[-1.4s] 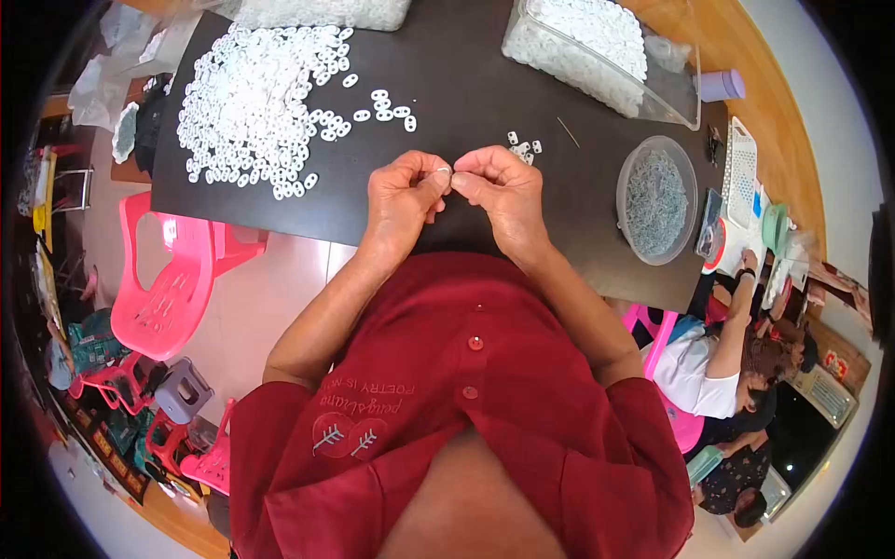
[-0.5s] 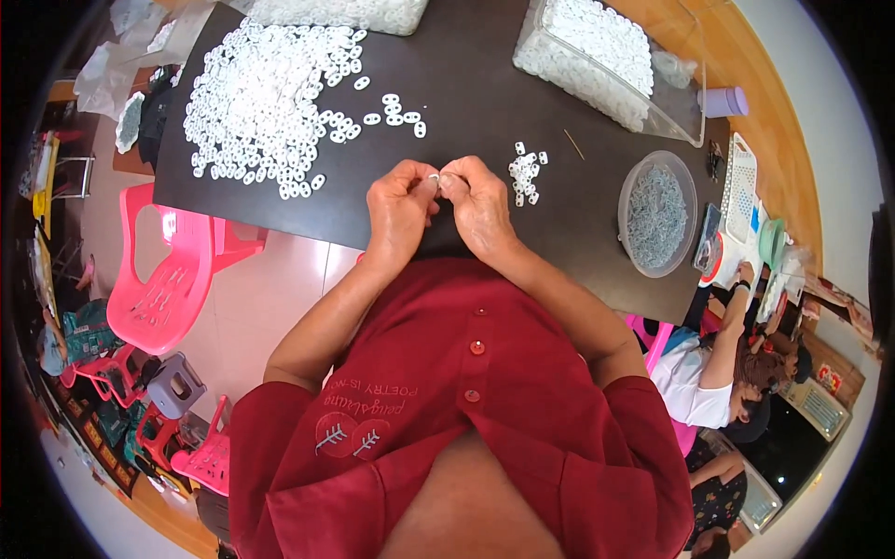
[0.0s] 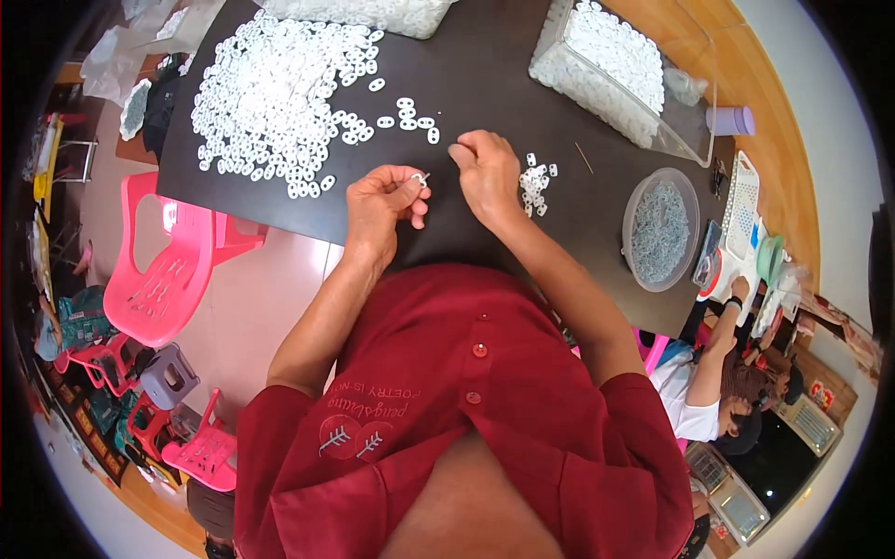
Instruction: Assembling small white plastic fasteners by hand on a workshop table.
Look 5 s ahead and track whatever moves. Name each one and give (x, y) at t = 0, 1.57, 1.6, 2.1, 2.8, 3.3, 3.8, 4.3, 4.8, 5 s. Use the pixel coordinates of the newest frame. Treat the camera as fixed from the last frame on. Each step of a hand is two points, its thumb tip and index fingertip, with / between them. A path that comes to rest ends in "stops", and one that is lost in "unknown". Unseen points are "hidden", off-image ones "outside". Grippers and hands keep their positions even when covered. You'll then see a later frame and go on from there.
small white plastic fastener insert: (420, 179) (441, 160) (442, 161) (444, 166) (443, 172) (442, 174) (443, 176) hidden hidden hidden
white oval two-hole fastener shell: (434, 136) (462, 168) (462, 169) (470, 167) (462, 164) (457, 165) (457, 169) (449, 172) stops
tiny metal spring: (427, 176) (451, 160) (451, 159) (453, 165) (453, 171) (450, 172) hidden hidden hidden hidden
left hand: (417, 177)/(421, 178) (439, 160)/(443, 159) (440, 160)/(444, 160) (444, 167)/(448, 160) (446, 174)/(450, 173) (444, 176)/(449, 176) (445, 179)/(450, 180) (446, 178)/(447, 166) (445, 178)/(444, 159) (439, 178)/(440, 160)
right hand: (454, 145)/(465, 144) (465, 168)/(460, 157) (465, 167)/(460, 157) (474, 165)/(466, 156) (468, 161)/(462, 155) (466, 163)/(460, 156) (464, 164)/(457, 162) (461, 174)/(452, 166) (459, 179)/(450, 164) (451, 190)/(446, 166)

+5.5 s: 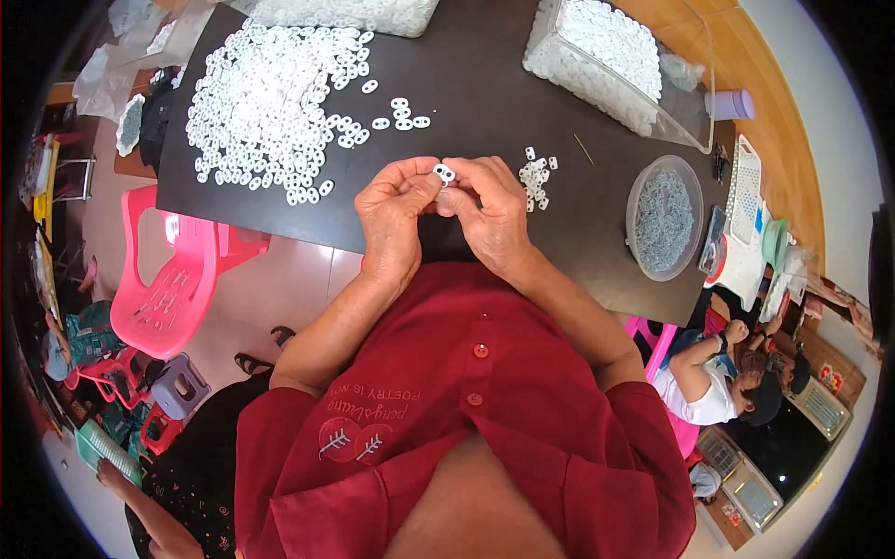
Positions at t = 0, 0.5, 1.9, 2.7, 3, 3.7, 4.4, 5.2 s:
white oval two-hole fastener shell: (443, 173) (443, 173) (441, 170) (449, 161) (606, 91) hidden hidden hidden
left hand: (432, 175)/(435, 162) (434, 177)/(438, 162) (429, 175)/(434, 161) (434, 168)/(443, 148) (405, 179)/(406, 155) (492, 160)/(504, 152) (505, 151)/(514, 142) (467, 196)/(467, 194)
right hand: (450, 189)/(450, 164) (447, 186)/(448, 163) (440, 183)/(452, 159) (457, 173)/(457, 154) (609, 102)/(620, 86) (660, 198)/(662, 192) (655, 219)/(656, 213) (634, 205)/(633, 203)

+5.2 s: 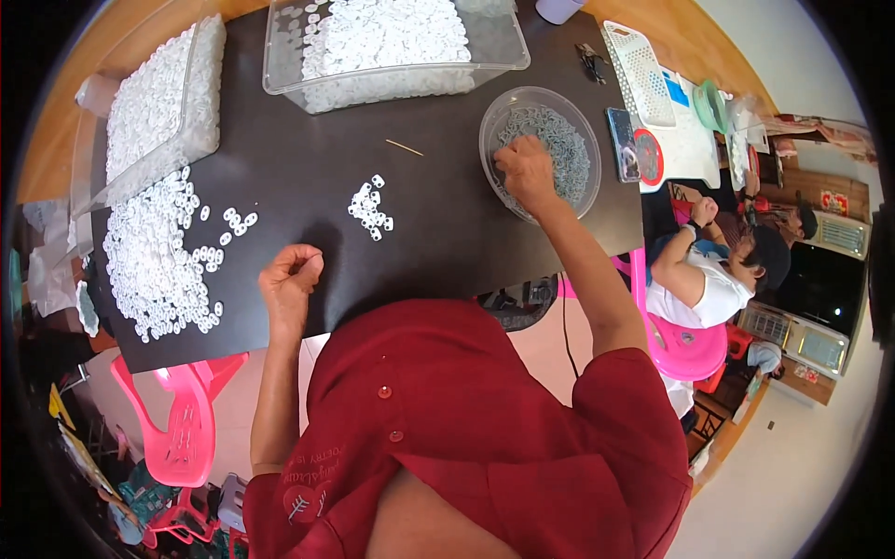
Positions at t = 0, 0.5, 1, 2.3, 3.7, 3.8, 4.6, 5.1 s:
tiny metal spring: hidden hidden (521, 151) (520, 166) (366, 184) (359, 190) (311, 221) (284, 241)
left hand: (317, 257)/(317, 255) (315, 253)/(314, 252) (318, 258)/(317, 255) (518, 169)/(514, 166) (369, 197)/(369, 197) (360, 201)/(361, 202) (275, 252)/(280, 252) (268, 254)/(268, 243)
right hand: (504, 161)/(502, 160) (521, 156)/(523, 144) (522, 156)/(525, 146) (523, 160)/(529, 152) (381, 193)/(378, 183) (371, 200)/(366, 189) (286, 247)/(276, 245) (292, 239)/(288, 234)

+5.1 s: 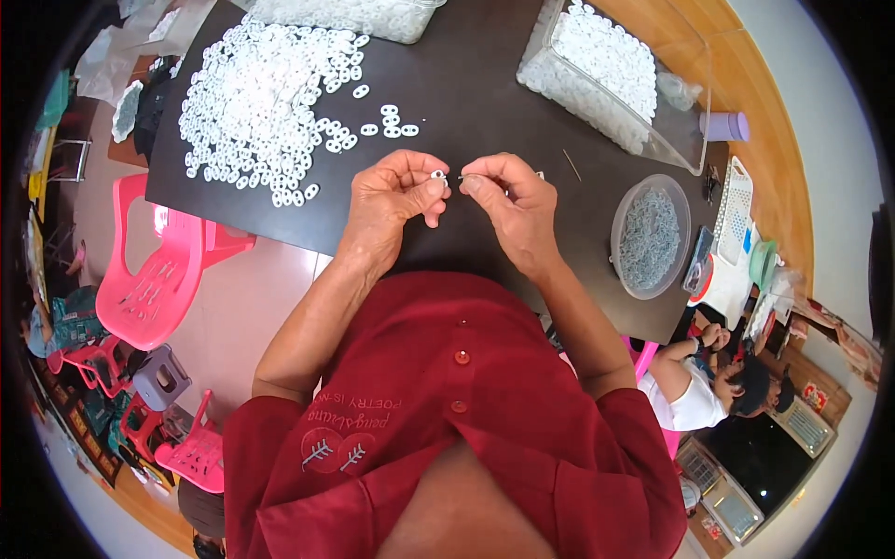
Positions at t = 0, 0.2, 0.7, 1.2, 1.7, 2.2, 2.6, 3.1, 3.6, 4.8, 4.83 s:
white oval two-hole fastener shell: (408, 130) (408, 130) (408, 130) (408, 130) (408, 130) (408, 130) (408, 130) (408, 130) (411, 131) (420, 179) (420, 179)
small white plastic fastener insert: (439, 176) (436, 177) (432, 184) (430, 187) (425, 192) (418, 191) (415, 193) (391, 186) (375, 180) (401, 178) (402, 178)
tiny metal spring: (460, 177) (447, 178) (440, 186) (438, 188) (431, 193) (424, 193) (413, 189) (400, 184) (384, 176) (408, 178) (409, 178)
left hand: (443, 179)/(444, 169) (438, 177)/(442, 174) (430, 184)/(435, 185) (432, 186)/(433, 185) (423, 194)/(423, 191) (417, 192)/(421, 193) (414, 198)/(414, 196) (390, 184)/(395, 182) (376, 179)/(381, 177) (398, 175)/(405, 177) (399, 175)/(406, 177)
right hand: (471, 181)/(469, 174) (458, 181)/(455, 174) (449, 190)/(446, 183) (448, 190)/(446, 185) (439, 194)/(435, 191) (432, 192)/(427, 190) (427, 193)/(423, 195) (419, 181)/(412, 179) (420, 133)/(417, 122) (422, 180)/(415, 173) (422, 180)/(415, 173)

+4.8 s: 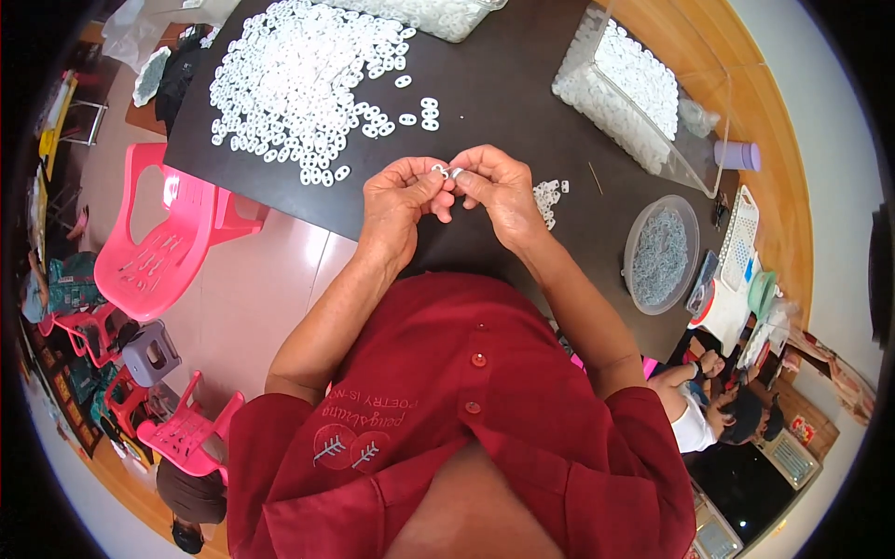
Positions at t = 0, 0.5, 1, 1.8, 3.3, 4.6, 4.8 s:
small white plastic fastener insert: (439, 169) (444, 175) (446, 179) (448, 186) stops
left hand: (437, 166)/(443, 169) (443, 174)/(445, 177) (444, 174)/(445, 178) (445, 186)/(454, 179) (437, 177)/(448, 173) stops
right hand: (458, 174)/(451, 167) (471, 173)/(464, 163) (467, 168)/(462, 161) (466, 181)/(461, 171) (456, 195)/(452, 168) (450, 191)/(457, 164) (448, 189)/(457, 163)

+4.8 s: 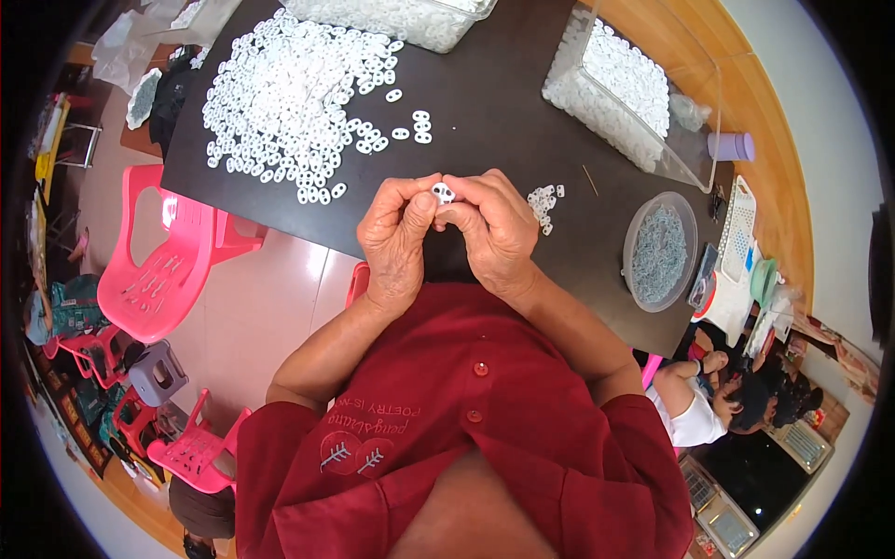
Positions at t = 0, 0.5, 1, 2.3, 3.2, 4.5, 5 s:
white oval two-hole fastener shell: (442, 191) (438, 186) (437, 188) (433, 190) (686, 124) hidden hidden
left hand: (427, 197)/(437, 184) (419, 193)/(423, 174) (418, 192)/(422, 173) (415, 191)/(427, 187) outside (466, 236)/(471, 236) (510, 216)/(506, 207)
right hand: (444, 203)/(451, 177) (438, 203)/(450, 170) (435, 205)/(448, 174) (437, 195)/(440, 181) (687, 132)/(693, 122) (565, 190)/(567, 187) (546, 193)/(549, 185)

